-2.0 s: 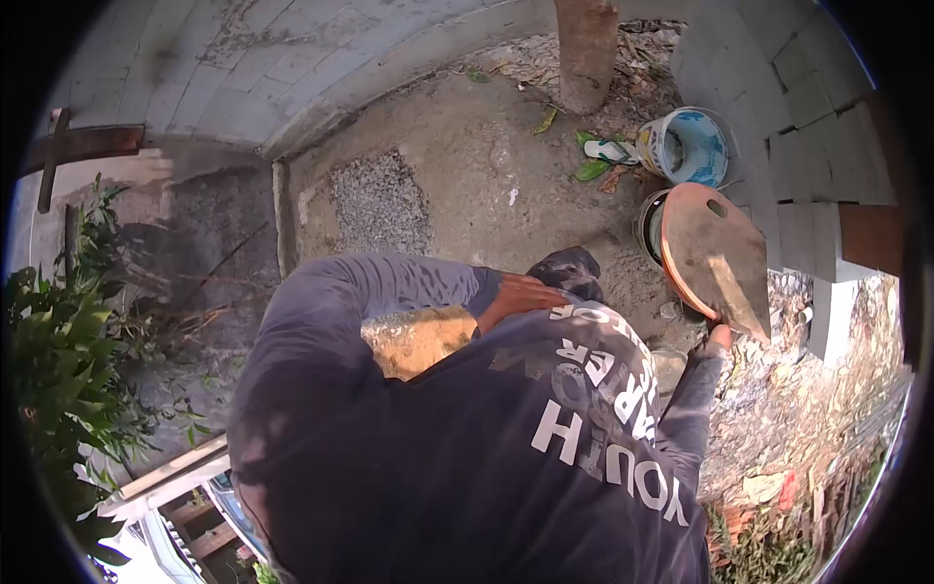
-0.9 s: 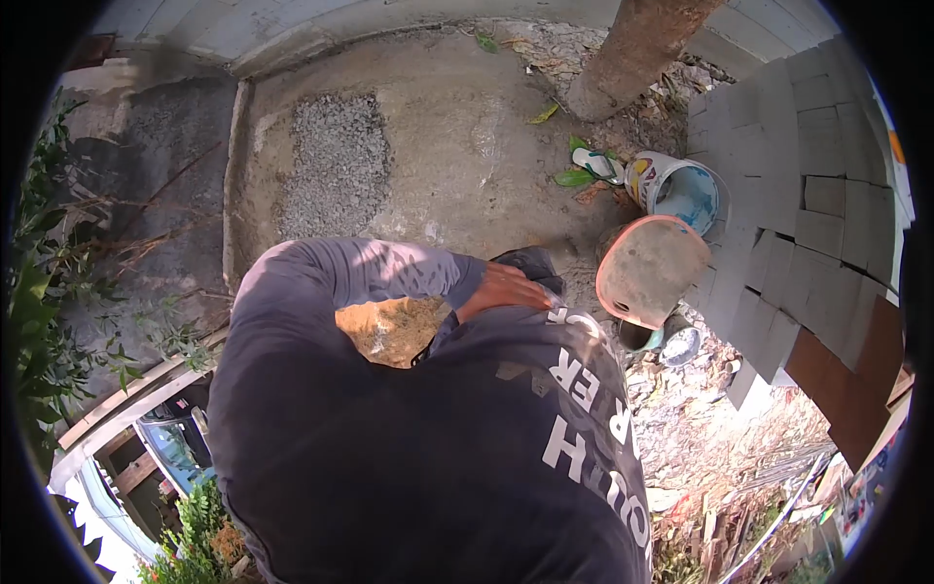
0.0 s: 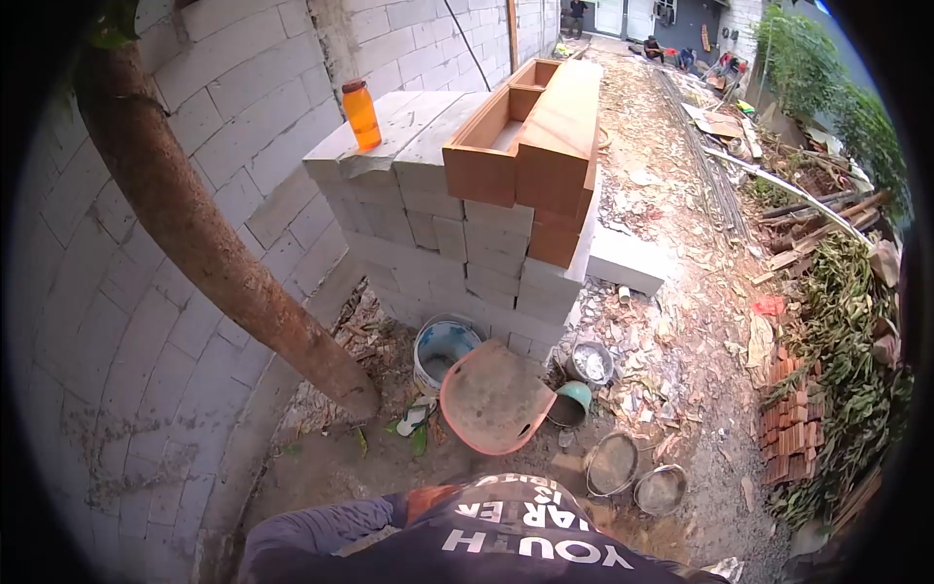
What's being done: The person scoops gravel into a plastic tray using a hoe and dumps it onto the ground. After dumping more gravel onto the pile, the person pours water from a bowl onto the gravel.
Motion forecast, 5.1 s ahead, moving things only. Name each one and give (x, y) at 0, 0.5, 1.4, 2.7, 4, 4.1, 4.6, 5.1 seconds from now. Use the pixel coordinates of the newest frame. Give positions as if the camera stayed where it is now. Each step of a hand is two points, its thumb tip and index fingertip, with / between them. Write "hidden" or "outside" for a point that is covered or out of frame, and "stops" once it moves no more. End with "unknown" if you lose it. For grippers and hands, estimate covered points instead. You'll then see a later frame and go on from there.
orange plastic scoop tray: (495, 399) (495, 399) (495, 399) (495, 399) (491, 395) (495, 398) (443, 453) outside
right hand: (582, 498)/(585, 486) (596, 568)/(602, 553) outside/(591, 565) (565, 576)/(569, 570) (453, 432)/(471, 423) (451, 436)/(466, 429) (463, 461)/(453, 460) outside

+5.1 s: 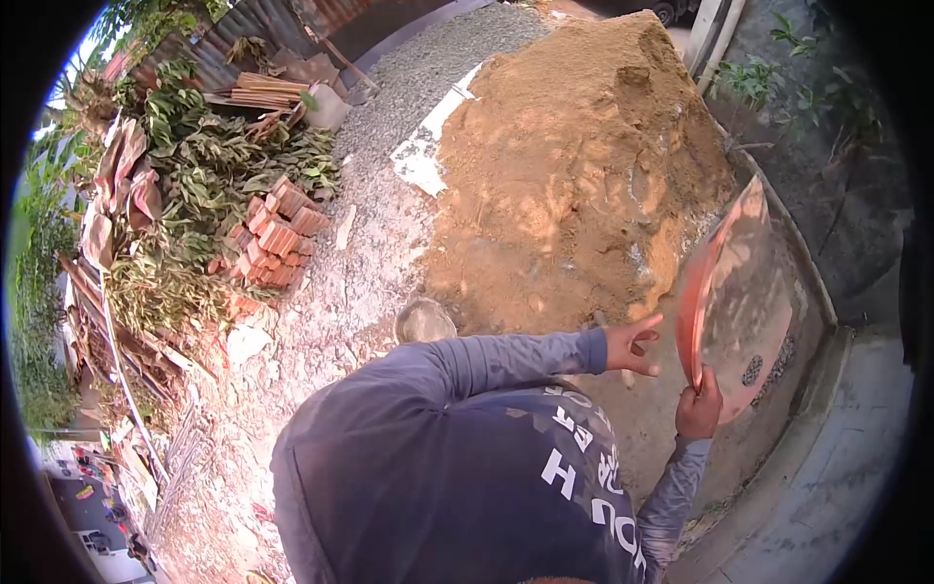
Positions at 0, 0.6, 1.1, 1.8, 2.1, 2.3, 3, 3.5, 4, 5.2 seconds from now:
orange plastic scoop tray: (734, 304) (530, 264) (545, 215) stops
cement-stained pale green bowl: (531, 519) (531, 519) (531, 519) (531, 519) (531, 519) (531, 522) (514, 516) (516, 512) (528, 513) (515, 497)
left hand: (649, 368)/(650, 315) (431, 382)/(427, 385) (437, 357)/(436, 363) (553, 340)/(545, 331) (583, 455)/(577, 443) (559, 489)/(556, 480) (546, 446)/(546, 440) (546, 427)/(546, 424) (561, 450)/(554, 445) (666, 568)/(676, 574)
right hand: (694, 389)/(695, 372) (548, 241)/(549, 240) (600, 143)/(603, 137) outside (499, 547)/(492, 550) (531, 532)/(528, 535) (536, 542)/(542, 541) (533, 546)/(536, 549) (529, 538)/(529, 541) (509, 515)/(501, 514)

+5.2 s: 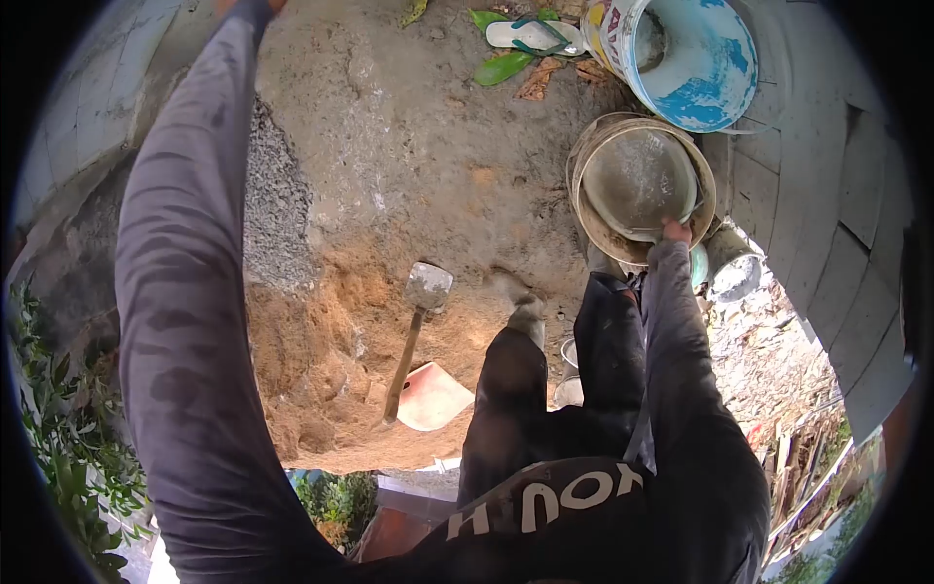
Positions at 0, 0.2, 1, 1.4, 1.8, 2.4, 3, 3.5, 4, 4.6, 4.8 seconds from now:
cement-stained pale green bowl: (639, 181) (655, 199) (235, 225) (122, 237) (154, 226) (132, 199) (110, 258) (141, 247) (114, 312) (263, 231) (396, 370)
left hand: outside (72, 124)/(104, 47) (208, 367)/(217, 344) (129, 328)/(121, 313) (181, 317)/(183, 304) (127, 281)/(134, 266) (139, 263)/(138, 251) (188, 311)/(194, 299) (149, 323)/(149, 307) (281, 333)/(291, 334) (253, 316)/(257, 314)
right hand: (666, 212)/(674, 211) (678, 263)/(681, 253) (184, 360)/(187, 329) (95, 306)/(97, 286) (119, 278)/(119, 260) (104, 250)/(112, 234) (89, 297)/(79, 295) (116, 282)/(110, 274) (103, 337)/(99, 348) (201, 282)/(203, 271) (318, 412)/(345, 429)

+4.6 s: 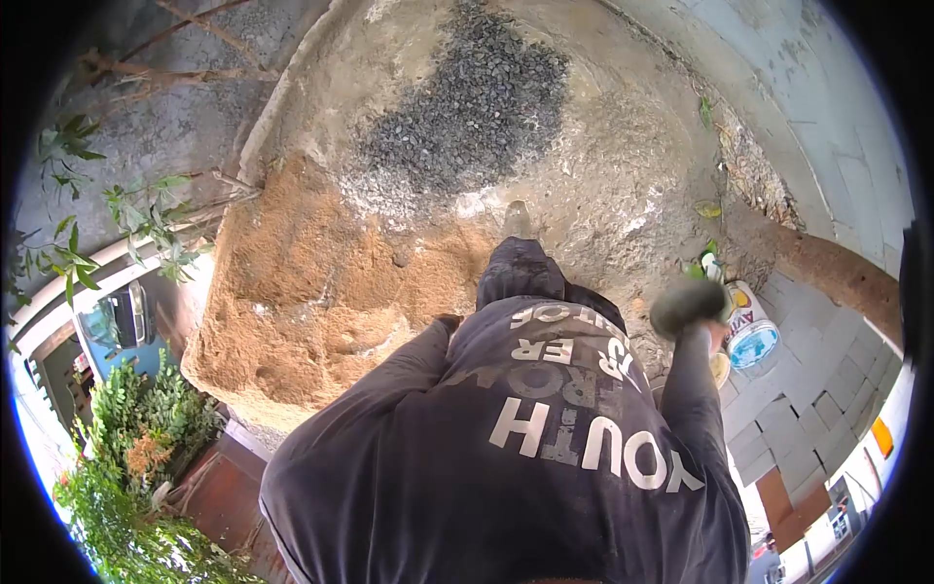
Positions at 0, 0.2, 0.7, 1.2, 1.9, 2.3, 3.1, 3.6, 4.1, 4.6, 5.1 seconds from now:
cement-stained pale green bowl: (689, 307) (673, 402) (627, 371) (675, 389) (664, 345) (662, 346) (711, 354) (582, 190) (624, 159) (548, 142) (556, 128)
left hand: (452, 288)/(450, 294) (477, 262)/(474, 261) (724, 271)/(718, 263) (746, 313)/(741, 306) (689, 359)/(685, 351) (709, 392)/(706, 387) (681, 364)/(674, 360) (470, 214)/(488, 206) (427, 297)/(440, 293) (431, 218)/(456, 214) (352, 249)/(362, 247)
right hand: (701, 320)/(712, 324) (701, 419)/(702, 428) (655, 430)/(648, 437) (708, 442)/(699, 449) (708, 362)/(705, 369) (705, 367)/(701, 366) (744, 420)/(746, 415) (638, 316)/(641, 293) (651, 263)/(654, 247) (548, 240)/(556, 211) (586, 214)/(592, 201)

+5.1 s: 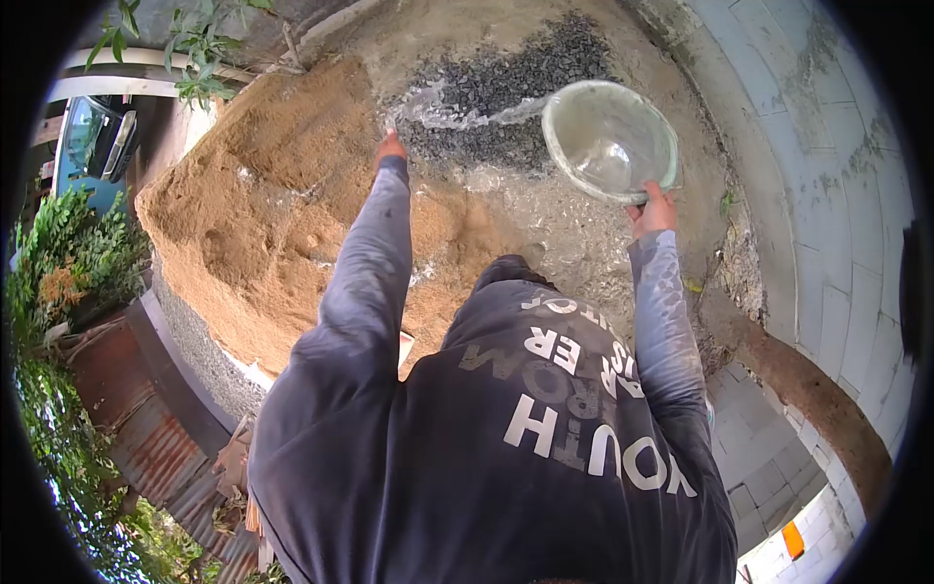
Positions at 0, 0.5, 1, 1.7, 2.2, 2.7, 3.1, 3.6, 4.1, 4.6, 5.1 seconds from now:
cement-stained pale green bowl: (610, 142) (677, 338) (695, 229) (558, 439) (628, 417) stops
left hand: (392, 129)/(396, 139) (478, 220)/(470, 227) (562, 181)/(564, 177) (623, 252)/(617, 248) (603, 456)/(605, 454) (603, 435)/(609, 422) (512, 456)/(501, 438) (492, 428)/(479, 416) (644, 370)/(635, 362) (696, 478)/(695, 472) (616, 450)/(619, 442)
right hand: (648, 183)/(651, 180) (704, 298)/(710, 307) (752, 246)/(753, 253) (612, 474)/(597, 476) (619, 488)/(615, 485) (543, 507)/(545, 500) (565, 501)/(562, 497) (669, 474)/(668, 471) (582, 472)/(582, 469) (507, 491)/(504, 488) (506, 456)/(502, 450)

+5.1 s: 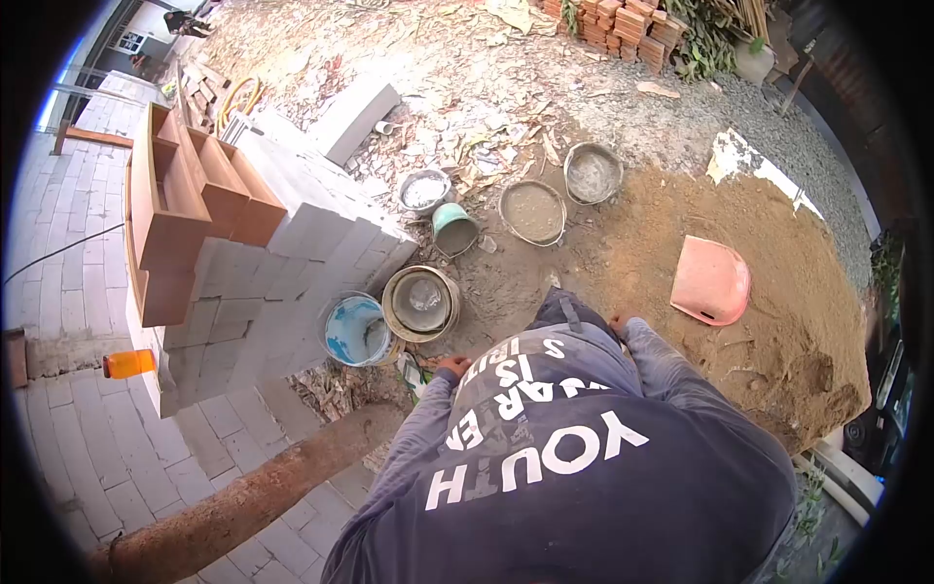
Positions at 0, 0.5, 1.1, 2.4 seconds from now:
left hand: (471, 361)/(467, 360) (458, 285)/(455, 288) (422, 234)/(420, 239) (417, 201)/(415, 209)
right hand: (608, 325)/(612, 326) (614, 202)/(616, 205) (585, 255)/(591, 259) (551, 169)/(556, 168)

